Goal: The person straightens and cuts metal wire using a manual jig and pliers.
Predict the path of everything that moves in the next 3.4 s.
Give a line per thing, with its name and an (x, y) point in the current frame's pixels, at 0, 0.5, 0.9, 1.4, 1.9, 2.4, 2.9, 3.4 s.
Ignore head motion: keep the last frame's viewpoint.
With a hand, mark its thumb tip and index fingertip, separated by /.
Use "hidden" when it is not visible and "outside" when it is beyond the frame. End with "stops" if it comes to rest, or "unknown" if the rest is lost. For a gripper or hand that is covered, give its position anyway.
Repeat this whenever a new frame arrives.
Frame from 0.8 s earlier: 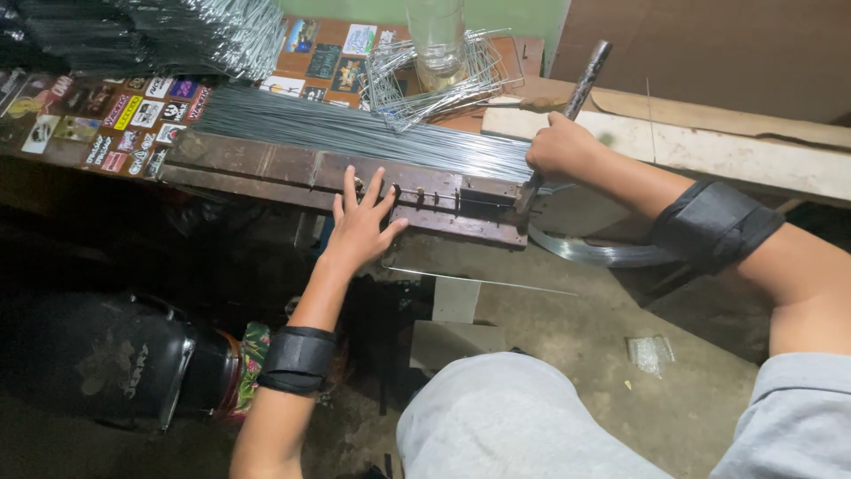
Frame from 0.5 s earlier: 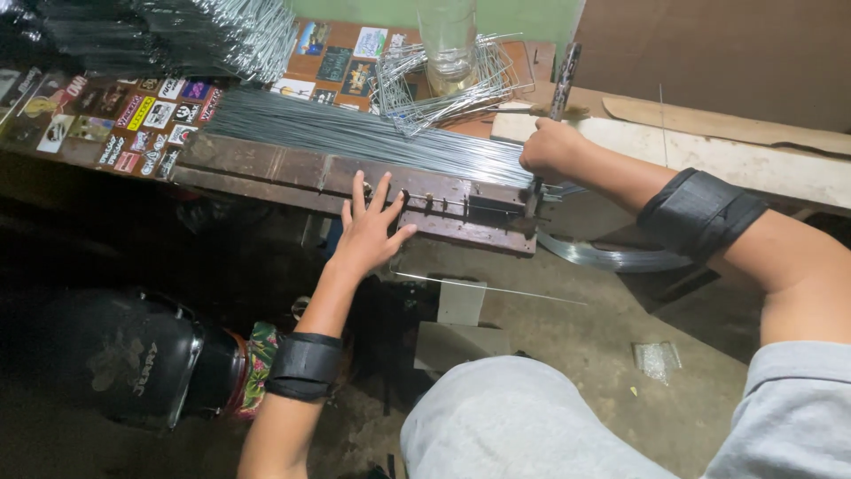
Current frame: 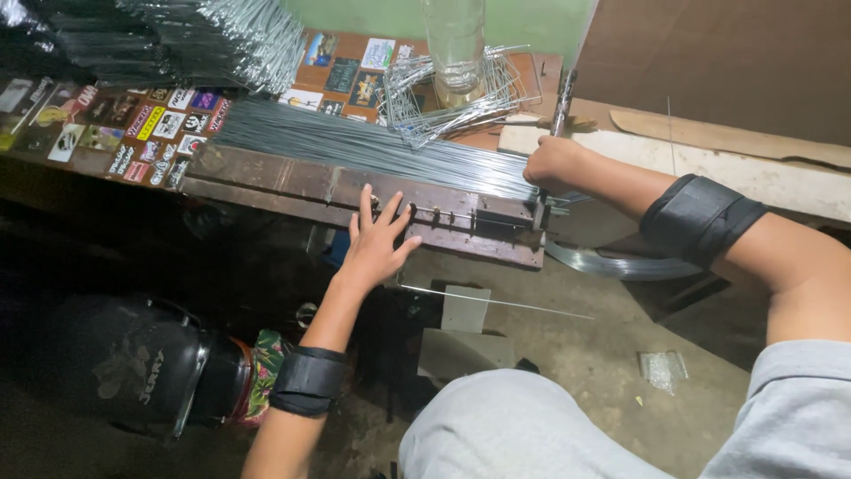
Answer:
metal bending bar: (556, 133) (586, 145) (614, 172) (627, 231) (598, 253) (613, 259) (589, 301) (609, 278)
bent metal wire: (460, 297) (460, 297) (460, 297) (460, 297) (460, 297) (460, 297) (460, 297) (459, 267)
left hand: (418, 242)/(408, 212) (417, 245)/(407, 212) (420, 243)/(408, 210) (420, 242)/(406, 208) (421, 243)/(404, 206) (422, 241)/(407, 207) (422, 235)/(408, 208) (395, 224)/(399, 203)
right hand: (550, 182)/(550, 182) (565, 193)/(565, 186) (572, 202)/(578, 198) (576, 237)/(586, 232) (569, 249)/(578, 248) (571, 251)/(582, 249) (548, 306)/(543, 303) (586, 292)/(572, 286)

